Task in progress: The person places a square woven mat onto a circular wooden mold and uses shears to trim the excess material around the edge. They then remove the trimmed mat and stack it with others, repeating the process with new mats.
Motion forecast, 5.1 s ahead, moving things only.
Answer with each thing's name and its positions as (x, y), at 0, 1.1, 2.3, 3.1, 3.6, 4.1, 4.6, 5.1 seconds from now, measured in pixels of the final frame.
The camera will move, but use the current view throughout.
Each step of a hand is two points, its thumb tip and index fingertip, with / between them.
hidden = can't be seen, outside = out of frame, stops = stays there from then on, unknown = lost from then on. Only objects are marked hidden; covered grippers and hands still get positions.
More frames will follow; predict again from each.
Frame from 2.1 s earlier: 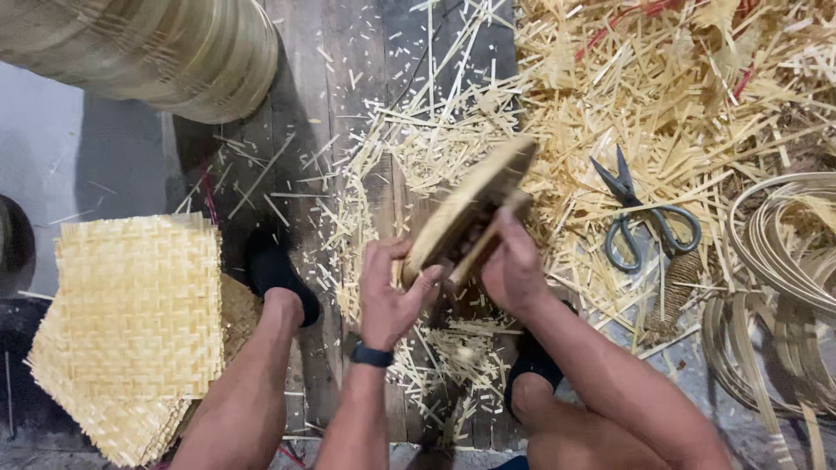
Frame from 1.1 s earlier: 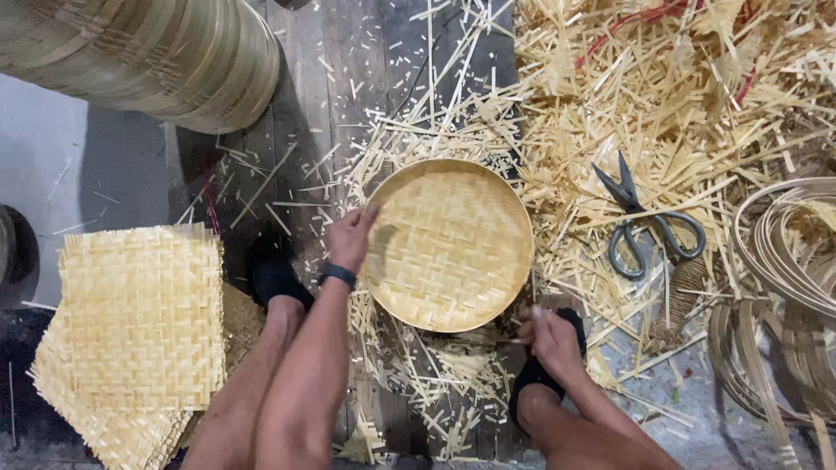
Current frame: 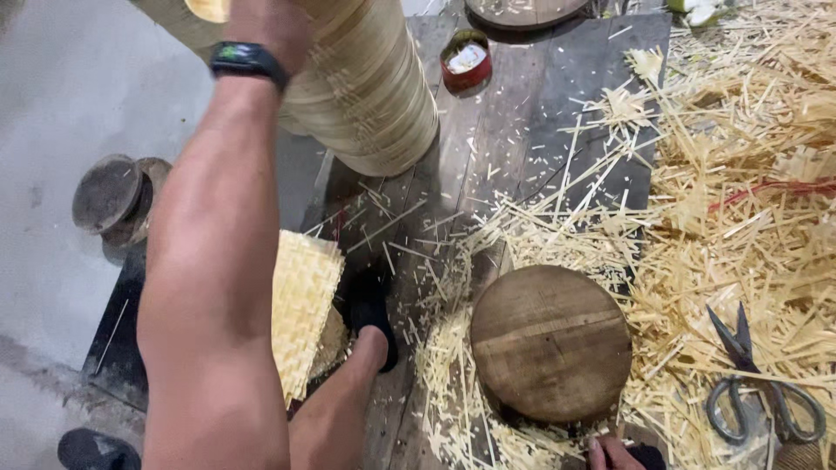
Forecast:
woven bamboo mat: (300, 307) (253, 298) (367, 314) (537, 345) (572, 342) (539, 348) (531, 343) (525, 329)
left hand: (301, 7)/(299, 7) (330, 332)/(277, 293) (369, 334)/(360, 340) (454, 334)/(447, 331) (525, 397)/(530, 398) (465, 340)/(448, 331) (463, 338)/(448, 328) (459, 326)/(438, 321)
right hand: (587, 424)/(590, 428) (588, 417)/(590, 417) (616, 420)/(601, 419) (602, 383)/(640, 371) (532, 388)/(541, 354) (527, 391)/(538, 351) (810, 442)/outside outside

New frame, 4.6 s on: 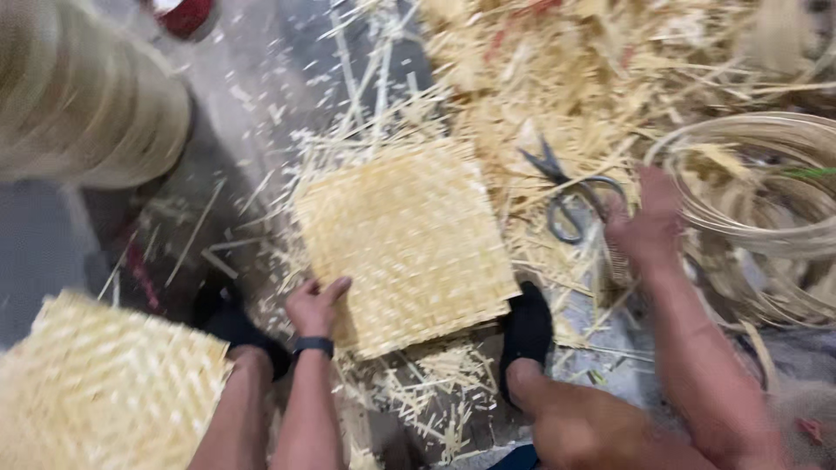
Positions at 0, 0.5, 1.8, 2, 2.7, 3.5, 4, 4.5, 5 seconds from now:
woven bamboo mat: (405, 248) (395, 238) (399, 248) (399, 248) (399, 248) (399, 248) (399, 248) (404, 237) (416, 229)
thin bamboo hoop: hidden (791, 163) (438, 255) (427, 236) (402, 239) (411, 240) (414, 240) (416, 246) (426, 249)
left hand: (346, 281)/(329, 281) (339, 273)/(319, 280) (309, 249)/(325, 262) (306, 256)/(324, 257) (310, 264)/(303, 262) (345, 276)/(336, 279) (346, 276)/(339, 276) (351, 223)/(328, 207) (386, 179)/(388, 171)
right hand: (612, 199)/(634, 171) (742, 237)/(753, 229) (535, 185)/(516, 165) (531, 186)/(514, 158) (482, 196)/(481, 172) (476, 206)/(481, 200) (479, 207)/(484, 201) (440, 261)/(452, 218) (400, 309)/(395, 271)

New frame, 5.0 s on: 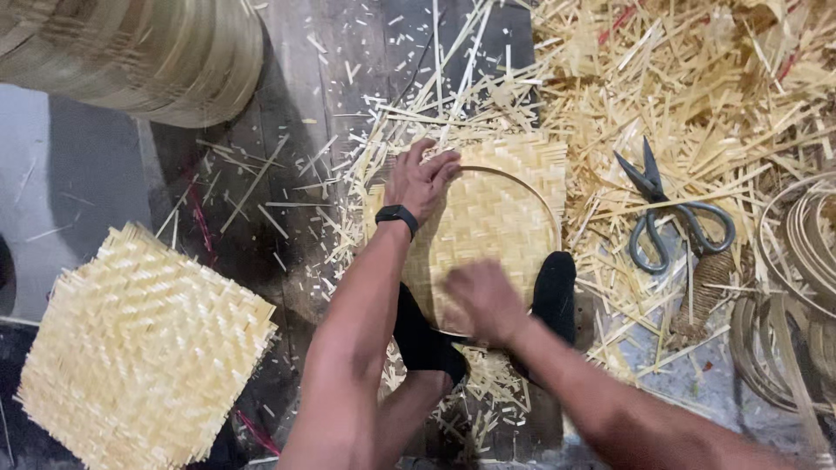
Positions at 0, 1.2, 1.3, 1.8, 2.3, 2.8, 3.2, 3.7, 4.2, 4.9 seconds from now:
round wooden mold: hidden hidden hidden hidden hidden hidden (469, 248) (472, 279) (486, 285) (478, 284)
woven bamboo mat: (477, 235) (464, 256) (470, 255) (464, 256) (443, 200) (458, 248) (472, 255) (476, 287) (496, 295) (493, 290)
thin bamboo hoop: (481, 252) (466, 257) (472, 255) (471, 252) (444, 195) (458, 244) (472, 248) (472, 279) (486, 288) (478, 284)
metal shears: (667, 209) (667, 209) (667, 209) (667, 209) (667, 209) (667, 209) (667, 209) (667, 209) (667, 209) (643, 226)
left hand: (452, 167)/(455, 157) (406, 151)/(413, 156) (394, 174)/(386, 163) (385, 198)/(393, 225) (358, 193)/(346, 197) (354, 237)/(372, 228) (370, 246)/(391, 233) (446, 284)/(399, 249) (470, 281)/(430, 248) (527, 280)/(484, 230)
right hand: (441, 314)/(443, 271) (417, 143)/(417, 153) (392, 177)/(429, 192) (393, 177)/(416, 154) (607, 212)/(622, 221) (562, 202)/(547, 221) (567, 214)/(556, 234) (478, 258)/(452, 219) (601, 250)/(610, 227) (636, 269)/(663, 244)

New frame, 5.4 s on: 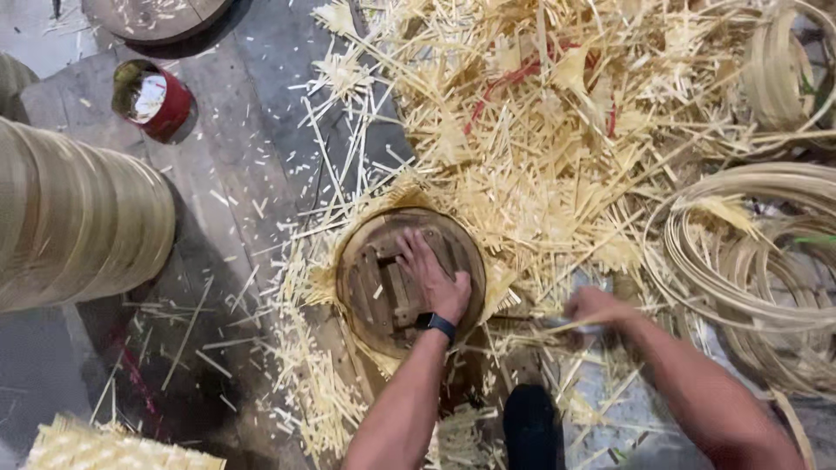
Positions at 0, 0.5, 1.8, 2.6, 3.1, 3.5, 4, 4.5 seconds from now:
round wooden mold: (410, 281) (398, 264) (425, 343) (420, 338) (423, 331) (420, 336) (410, 345) (411, 337)
woven bamboo mat: (410, 281) (400, 264) (426, 345) (420, 338) (423, 331) (420, 336) (410, 345) (411, 337)
thin bamboo hoop: (410, 281) (398, 264) (425, 343) (420, 338) (423, 331) (420, 336) (410, 345) (411, 337)
metal shears: (559, 324) (594, 60) (496, 288) (481, 279) (496, 269) (491, 269) (473, 274) (477, 276)
pile of bamboo scraps: (549, 131) outside (536, 156) stops
left hand: (458, 272)/(413, 230) (440, 266)/(400, 226) (470, 352)/(445, 303) (474, 336)/(421, 311) (472, 369)/(438, 320) (456, 388)/(441, 330) (458, 330)/(393, 308) (455, 366)/(419, 307)
right hand: (571, 326)/(567, 317) (595, 48)/(613, 55) (503, 301)/(515, 281) (500, 288)/(506, 270) (513, 276)/(521, 266) (511, 274)/(518, 267) (482, 291)/(496, 264) (488, 290)/(502, 268)

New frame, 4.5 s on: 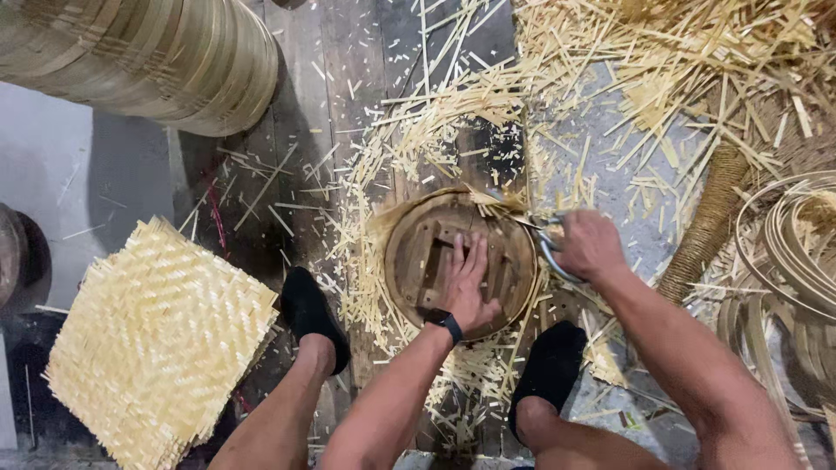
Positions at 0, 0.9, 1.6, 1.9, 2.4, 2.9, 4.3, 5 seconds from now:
round wooden mold: (461, 262) (455, 263) (457, 265) (456, 271) (460, 274) (471, 280) (462, 283) (461, 265)
woven bamboo mat: (461, 262) (455, 262) (459, 265) (459, 270) (463, 274) (470, 282) (465, 282) (462, 261)
thin bamboo hoop: (461, 262) (455, 262) (459, 265) (459, 270) (463, 274) (470, 282) (465, 282) (462, 261)
metal shears: (542, 231) (549, 232) (533, 233) (539, 232) (530, 221) (636, 210) (626, 216) (626, 216)
left hand: (494, 304)/(479, 236) (458, 301)/(493, 265) (490, 311)/(475, 252) (470, 299)/(481, 257) (458, 315)/(487, 279) (471, 254)/(468, 256) (395, 254)/(388, 257) (431, 317)/(427, 324)
right hand: (550, 246)/(571, 231) (573, 244)/(584, 238) (543, 240)/(567, 232) (542, 245)/(569, 225) (543, 234)/(562, 214) (630, 249)/(666, 235) (530, 292)/(538, 298) (527, 287)/(535, 288)

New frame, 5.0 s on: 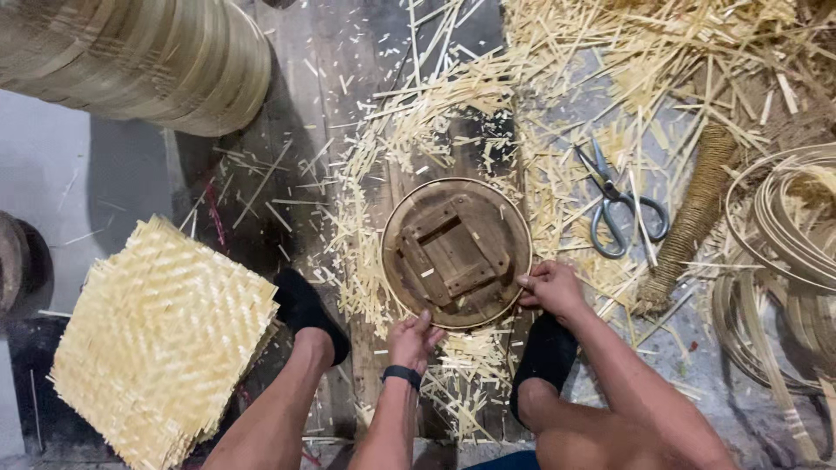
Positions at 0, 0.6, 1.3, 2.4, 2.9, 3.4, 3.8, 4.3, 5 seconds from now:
round wooden mold: (456, 253) (449, 235) (496, 264) (453, 237) (450, 242) (450, 242) (433, 233) hidden hidden
woven bamboo mat: (456, 253) (444, 228) (364, 192) (361, 11) outside hidden hidden hidden hidden
woven bamboo mat: (163, 339) (163, 339) (163, 339) (163, 339) (163, 339) (163, 339) (144, 323) (434, 236) (435, 238)
thin bamboo hoop: (456, 253) (447, 230) (364, 192) (361, 11) outside hidden hidden hidden hidden
left hand: (426, 309)/(423, 317) (412, 274)/(394, 268) (276, 207)/(301, 228) (343, 138)/(350, 123) outside (137, 81)/(48, 6) (263, 308)/(244, 305) (472, 312)/(474, 292) (378, 272)/(371, 271)
right hand: (520, 276)/(528, 277) (471, 238)/(468, 218) (557, 266)/(524, 265) (544, 291)/(554, 301) (536, 285)/(546, 292) (531, 281)/(545, 288) (508, 254)/(509, 274) (545, 219)/(529, 230) (483, 259)/(503, 243)

